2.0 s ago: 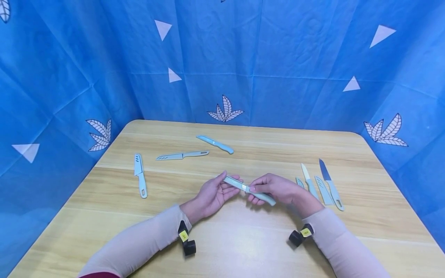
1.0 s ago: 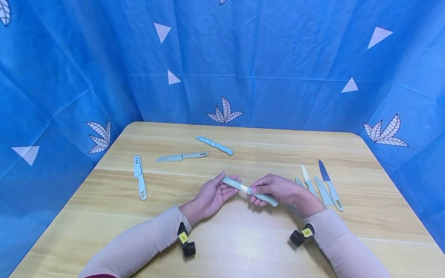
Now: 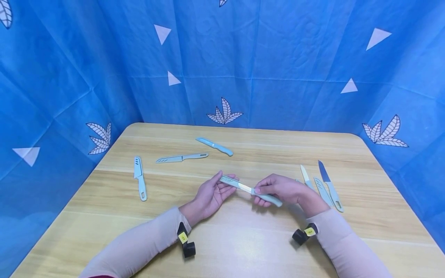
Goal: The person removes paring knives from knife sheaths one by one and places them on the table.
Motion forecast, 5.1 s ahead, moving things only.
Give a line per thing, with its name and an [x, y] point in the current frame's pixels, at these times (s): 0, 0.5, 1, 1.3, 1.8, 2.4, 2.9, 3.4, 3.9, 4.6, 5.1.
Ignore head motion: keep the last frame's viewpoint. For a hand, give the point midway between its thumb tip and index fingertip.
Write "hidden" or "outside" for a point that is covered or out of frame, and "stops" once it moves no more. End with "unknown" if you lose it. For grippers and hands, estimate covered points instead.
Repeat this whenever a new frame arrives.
mint green paring knife with white blade: [258, 194] [261, 193] [264, 193] [267, 188] [270, 185] [276, 179] [278, 177] [281, 175] [284, 173] stops
mint green knife sheath: [229, 181] [228, 180] [225, 177] [225, 177] [227, 174] [232, 172] [236, 171] [243, 171] [251, 170] [261, 171] [267, 174]
left hand: [224, 174] [222, 173] [219, 170] [218, 169] [220, 166] [227, 164] [234, 163] [242, 164] [251, 164] [261, 165] [267, 169]
right hand: [252, 196] [255, 195] [258, 194] [262, 191] [266, 185] [271, 180] [274, 178] [276, 175] [279, 171] [282, 171] [282, 172]

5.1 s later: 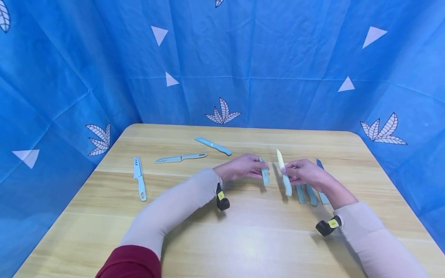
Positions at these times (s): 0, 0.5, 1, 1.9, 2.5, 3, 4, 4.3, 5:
mint green knife sheath: [265, 173] [269, 177] [272, 180] [276, 186] stops
left hand: [265, 168] [269, 172] [273, 176] [276, 182] [276, 181] [275, 180] [265, 178] [260, 175] [245, 169]
right hand: [280, 171] [281, 173] [280, 175] [281, 180] [280, 180] [283, 181] [283, 181] [283, 182] [283, 175]

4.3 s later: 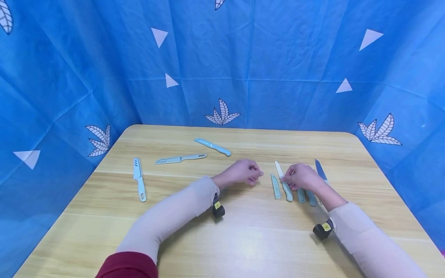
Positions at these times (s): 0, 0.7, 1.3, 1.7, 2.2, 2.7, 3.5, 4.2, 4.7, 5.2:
left hand: [259, 176] [244, 169] [230, 163] [220, 158] [214, 155] [210, 151] [207, 145] [207, 144] stops
right hand: [282, 182] [282, 175] [269, 169] [258, 165] [245, 158] [234, 155] [228, 148] [226, 150] [223, 151] [223, 153]

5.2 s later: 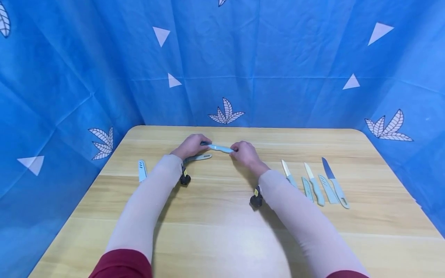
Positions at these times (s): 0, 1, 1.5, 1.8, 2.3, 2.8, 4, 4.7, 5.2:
light blue paring knife with white blade: [219, 148] [225, 150] [227, 150] [227, 150] [230, 152] [232, 156] [239, 172] [243, 184] [245, 185]
light blue knife sheath: [208, 144] [214, 149] [213, 149] [214, 150] [218, 152] [220, 156] [227, 170] [230, 178] [231, 178]
left hand: [208, 146] [215, 150] [216, 151] [216, 151] [218, 153] [220, 157] [226, 172] [229, 181] [232, 180]
right hand: [228, 153] [237, 151] [239, 150] [240, 150] [243, 152] [245, 157] [240, 176] [239, 188] [242, 190]

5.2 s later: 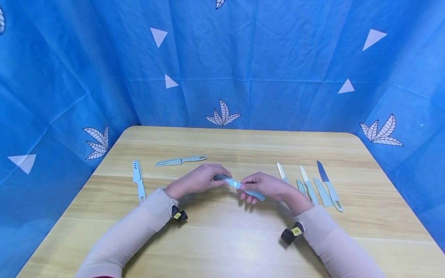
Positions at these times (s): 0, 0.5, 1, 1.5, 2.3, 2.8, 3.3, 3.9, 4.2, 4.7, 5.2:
light blue paring knife with white blade: [241, 186] [242, 186] [243, 186] [243, 185] [243, 188] [243, 190] [244, 189] [245, 189] [246, 189] [249, 190] [251, 190]

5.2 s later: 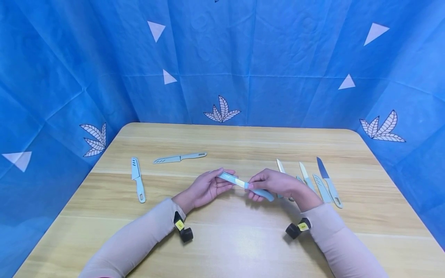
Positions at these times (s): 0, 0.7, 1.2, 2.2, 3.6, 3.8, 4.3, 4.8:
light blue paring knife with white blade: [250, 188] [251, 188] [253, 189] [260, 188] [265, 175] [266, 175] [266, 173] [268, 171]
light blue knife sheath: [227, 178] [226, 178] [227, 179] [223, 172] [219, 171] [220, 172] [225, 175] [230, 171]
left hand: [225, 171] [223, 170] [224, 171] [218, 165] [219, 164] [220, 165] [225, 168] [231, 167]
right hand: [245, 190] [246, 191] [248, 192] [256, 192] [260, 178] [260, 177] [261, 174] [263, 171]

